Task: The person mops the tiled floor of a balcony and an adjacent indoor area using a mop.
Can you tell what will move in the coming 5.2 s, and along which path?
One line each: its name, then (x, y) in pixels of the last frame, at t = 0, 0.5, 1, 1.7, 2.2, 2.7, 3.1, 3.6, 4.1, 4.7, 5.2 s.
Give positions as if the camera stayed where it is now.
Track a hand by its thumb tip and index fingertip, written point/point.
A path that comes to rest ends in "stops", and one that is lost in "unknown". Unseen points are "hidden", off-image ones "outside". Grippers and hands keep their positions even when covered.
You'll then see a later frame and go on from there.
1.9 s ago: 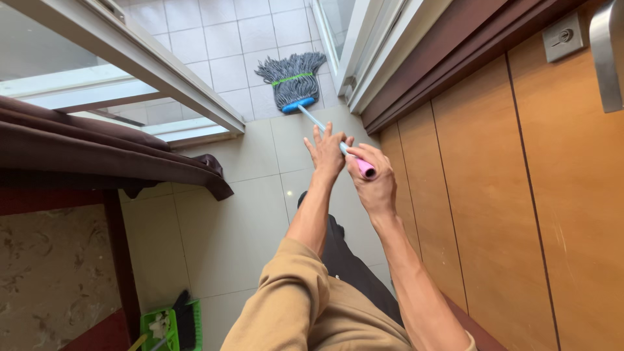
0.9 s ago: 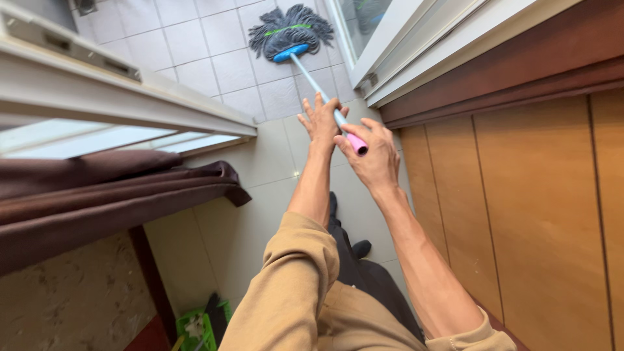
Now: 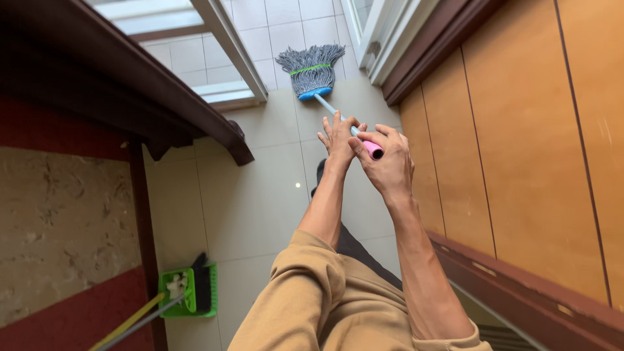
string mop with blue and pink handle: (316, 94) (315, 158) (303, 221) (283, 265) (288, 240) (294, 179) (288, 144) (302, 177) (316, 270) (316, 272) (304, 207)
left hand: (367, 127)/(359, 128) (369, 176)/(362, 175) (360, 224)/(357, 220) (345, 271)/(340, 270) (340, 258)/(335, 255) (342, 209)/(337, 209) (337, 181)/(331, 179) (349, 211)/(343, 211) (366, 279)/(359, 275) (371, 288)/(365, 288) (356, 243)/(351, 243)
right hand: (349, 142)/(360, 136) (354, 218)/(365, 207) (346, 273)/(358, 261) (317, 346)/(329, 330) (320, 325)/(324, 312) (331, 250)/(333, 241) (326, 220)/(327, 211) (333, 268)/(336, 262) outside outside/(360, 342) (347, 295)/(345, 285)

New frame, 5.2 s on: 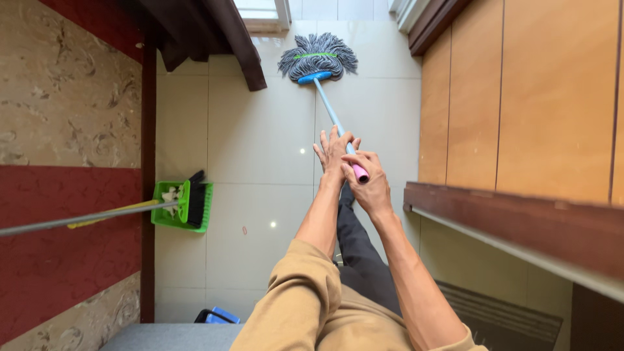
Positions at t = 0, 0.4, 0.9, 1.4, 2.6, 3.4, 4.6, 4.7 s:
string mop with blue and pink handle: (315, 78) (309, 24) (325, 36) (356, 110) (378, 64) (394, 28) (410, 138) (413, 124)
left hand: (360, 142)/(354, 144) (353, 100)/(348, 101) (385, 113)/(376, 109) (408, 166)/(398, 160) (408, 124)/(401, 124) (439, 104)/(425, 104) (432, 189)/(434, 175) (436, 180)/(433, 171)
right hand: (344, 166)/(344, 158) (339, 113)/(341, 106) (366, 123)/(368, 117) (386, 180)/(388, 174) (402, 131)/(406, 121) (430, 112)/(435, 102) (450, 213)/(458, 195) (445, 205)/(453, 187)

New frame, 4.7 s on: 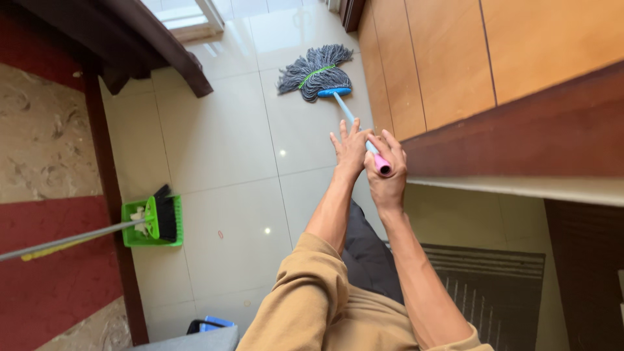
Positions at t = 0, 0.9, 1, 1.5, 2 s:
string mop with blue and pink handle: (334, 92) outside outside (329, 17) (274, 76)
left hand: (376, 143)/(373, 136) (379, 57)/(375, 54) (383, 58)/(376, 55) (388, 71)/(376, 77) (364, 94)/(357, 100)
right hand: (368, 156)/(371, 138) (370, 55)/(373, 39) (372, 56)/(376, 37) (374, 71)/(383, 58) (361, 95)/(357, 89)

